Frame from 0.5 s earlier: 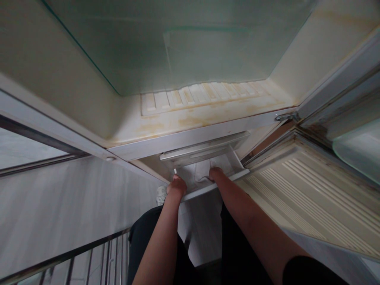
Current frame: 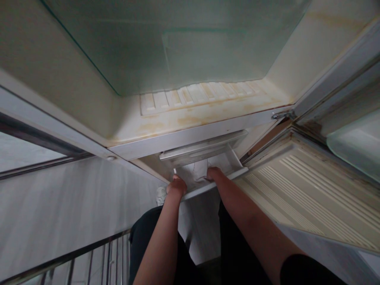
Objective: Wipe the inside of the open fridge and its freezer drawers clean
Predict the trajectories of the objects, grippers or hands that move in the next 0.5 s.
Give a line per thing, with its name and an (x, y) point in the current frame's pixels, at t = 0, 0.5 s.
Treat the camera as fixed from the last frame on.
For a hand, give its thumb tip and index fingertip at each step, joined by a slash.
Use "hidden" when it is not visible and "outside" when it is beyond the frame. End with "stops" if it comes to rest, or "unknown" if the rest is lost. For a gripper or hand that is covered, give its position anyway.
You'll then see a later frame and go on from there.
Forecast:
white cleaning cloth: (201, 171) (187, 173)
right hand: (208, 180)/(207, 178) (181, 185)/(182, 185)

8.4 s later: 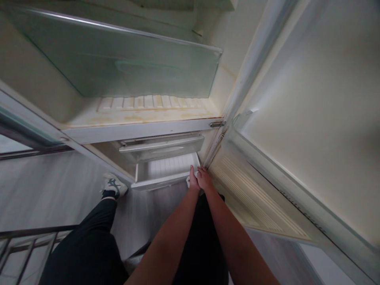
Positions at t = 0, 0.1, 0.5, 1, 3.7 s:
white cleaning cloth: (191, 180) (189, 183) (171, 190) (117, 192) hidden
left hand: (193, 166)/(200, 166) (190, 166)/(198, 166) (156, 180)/(174, 172) (126, 179)/(137, 174) unknown

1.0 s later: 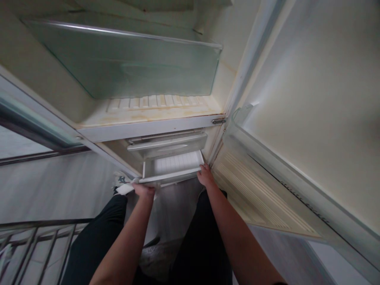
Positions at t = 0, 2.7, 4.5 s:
white cleaning cloth: (126, 188) hidden (145, 204)
right hand: (199, 172)/(199, 166) (201, 174)/(206, 165) (169, 162)/(174, 157)

